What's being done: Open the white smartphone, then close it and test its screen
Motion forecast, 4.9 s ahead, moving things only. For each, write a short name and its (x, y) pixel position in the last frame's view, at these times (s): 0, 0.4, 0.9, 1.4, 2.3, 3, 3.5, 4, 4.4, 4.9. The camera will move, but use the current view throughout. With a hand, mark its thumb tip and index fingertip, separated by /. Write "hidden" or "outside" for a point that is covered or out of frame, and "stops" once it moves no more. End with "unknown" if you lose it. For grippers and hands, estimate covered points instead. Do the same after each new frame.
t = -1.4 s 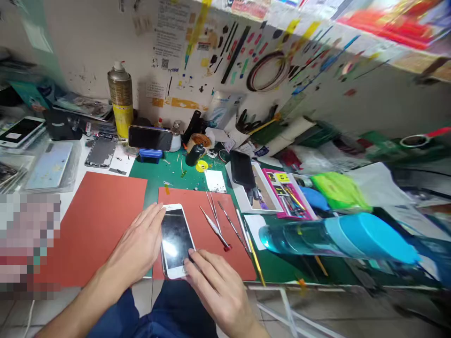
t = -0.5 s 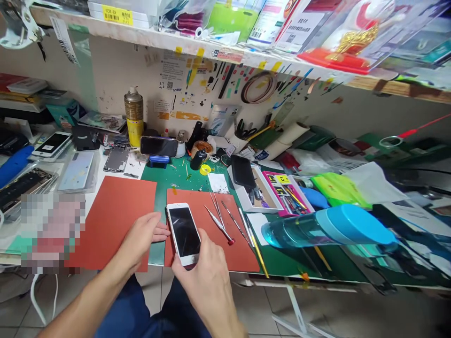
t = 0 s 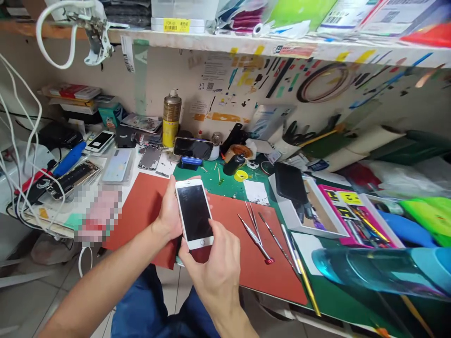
white smartphone: (195, 213) (189, 209) (188, 203) (188, 203) (189, 203) (189, 213) (189, 213) (188, 213) (190, 208) (189, 206)
left hand: (175, 175)/(201, 177) (181, 169)/(198, 175) (182, 170)/(195, 173) (182, 170)/(195, 172) (183, 170)/(196, 172) (178, 177)/(197, 180) (178, 179)/(197, 181) (177, 178)/(198, 181) (179, 173)/(200, 178) (177, 172)/(197, 176)
right hand: (186, 240)/(208, 220) (177, 238)/(197, 221) (177, 231)/(197, 209) (177, 231)/(198, 210) (178, 233)/(198, 211) (177, 239)/(199, 219) unknown

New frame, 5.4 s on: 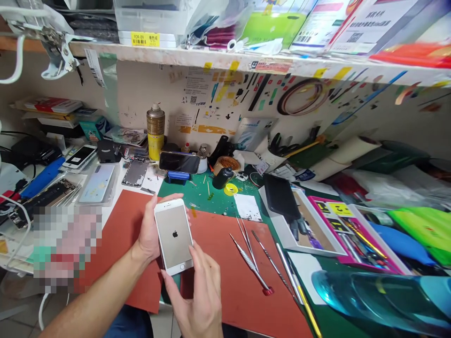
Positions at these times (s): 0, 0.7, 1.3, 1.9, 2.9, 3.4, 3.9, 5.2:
white smartphone: (175, 236) (184, 250) (183, 250) (176, 237) (168, 228) (147, 235) (151, 232) (151, 232)
left hand: (158, 194)/(182, 197) (154, 200)/(186, 203) (153, 203)/(187, 204) (155, 198)/(183, 198) (156, 207)/(169, 207) unknown
right hand: (170, 270)/(191, 247) (184, 282)/(193, 259) unknown

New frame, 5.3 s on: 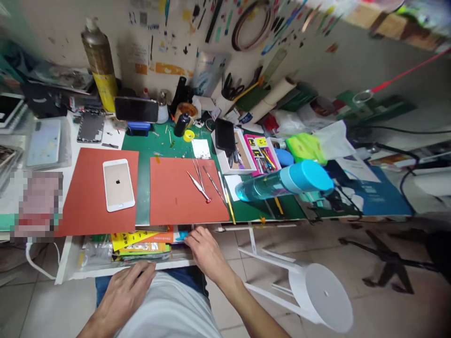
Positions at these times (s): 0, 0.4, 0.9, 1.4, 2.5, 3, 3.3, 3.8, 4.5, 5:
small clear plastic bag of screws: hidden (179, 236) (164, 205) (169, 196) (170, 201) (170, 202) (170, 202) (173, 204) (176, 201) (175, 200)
left hand: (148, 276)/(156, 263) (174, 233)/(180, 237) (170, 199)/(170, 210) (174, 192)/(174, 203) (173, 200)/(173, 202) (172, 199)/(174, 203) (173, 201)/(173, 205) (174, 203)/(175, 211) (176, 207)/(172, 217) (161, 194)/(170, 191)
right hand: (192, 241)/(186, 245) (180, 235)/(179, 244) (160, 206)/(164, 216) (168, 199)/(171, 205) (170, 202)/(171, 208) (170, 203)/(172, 209) (169, 205)/(171, 211) (175, 206)/(174, 213) (181, 208)/(174, 206) (184, 195)/(182, 198)

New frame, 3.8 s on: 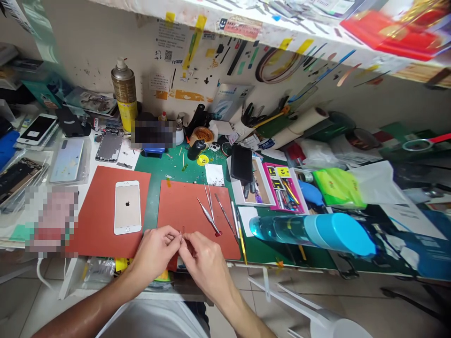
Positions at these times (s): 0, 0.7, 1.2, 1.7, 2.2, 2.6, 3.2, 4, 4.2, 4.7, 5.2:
left hand: (183, 237)/(183, 244) (184, 242)/(179, 253) (170, 227)/(179, 222) (178, 231)/(179, 228) (182, 225)/(177, 224) (179, 228)/(175, 220) (178, 224)/(174, 220) (175, 225)/(176, 224) (175, 226)/(174, 222) (176, 234)/(171, 220) (176, 233)/(172, 222)
right hand: (183, 240)/(181, 246) (190, 244)/(182, 240) (194, 234)/(191, 234) (191, 236)/(190, 234) (187, 237)/(186, 238) (188, 236)/(187, 238) (183, 238)/(183, 239) (184, 240)/(183, 241) stops

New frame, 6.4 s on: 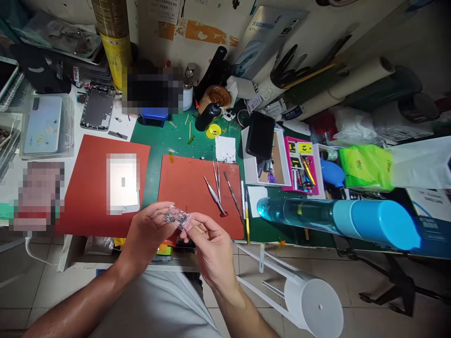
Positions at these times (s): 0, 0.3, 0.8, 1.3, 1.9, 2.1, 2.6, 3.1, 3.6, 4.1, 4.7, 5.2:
silver screwdriver with red cap: (214, 195) (214, 195) (214, 195) (214, 195) (214, 195) (214, 195) (214, 195) (214, 195) (211, 190) (214, 194) (216, 131) (198, 123)
small clear plastic bag of screws: (178, 219) (178, 219) (186, 219) (181, 204) (175, 201) stops
left hand: (181, 223)/(175, 207) (178, 221)/(174, 204) (179, 230)/(186, 206) (178, 215)/(188, 200) (177, 204)/(179, 192) (177, 205)/(178, 193) (176, 204)/(177, 193) (176, 204)/(177, 193) (176, 202)/(178, 190) (177, 201)/(178, 190) (174, 202)/(178, 192) (175, 204)/(178, 192)
right hand: (188, 223)/(188, 218) (188, 224)/(187, 218) (187, 224)/(183, 211) (184, 205)/(176, 193) (192, 125)/(189, 125) (185, 127)/(186, 125) (187, 123)/(187, 126) (194, 124)/(191, 134) (213, 186)/(216, 191) (218, 201)/(216, 205) (211, 130)/(215, 125) (195, 117)/(197, 117)

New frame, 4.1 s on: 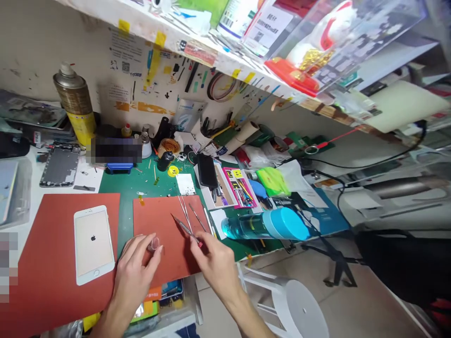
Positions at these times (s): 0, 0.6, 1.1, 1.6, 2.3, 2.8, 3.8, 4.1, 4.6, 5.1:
silver screwdriver with red cap: (187, 230) (173, 177) (158, 170) (157, 166) (177, 208) (186, 240) (184, 243) (187, 241) (180, 233) (170, 230)
left hand: (155, 248)/(154, 236) (152, 250)/(154, 238) (153, 252)/(154, 238) (152, 251)/(154, 238) (151, 249)/(151, 236) (158, 252)/(158, 237) (156, 255)/(164, 247) (155, 252)/(161, 244) (158, 250)/(157, 237) (158, 249)/(155, 241)
right hand: (191, 238)/(190, 242) (171, 180)/(173, 175) (157, 169)/(159, 167) (156, 164)/(158, 164) (183, 205)/(189, 202) (194, 239)/(196, 233) (192, 240)/(193, 234) (196, 237)/(199, 232) (184, 241)/(186, 239) (171, 250)/(165, 242)

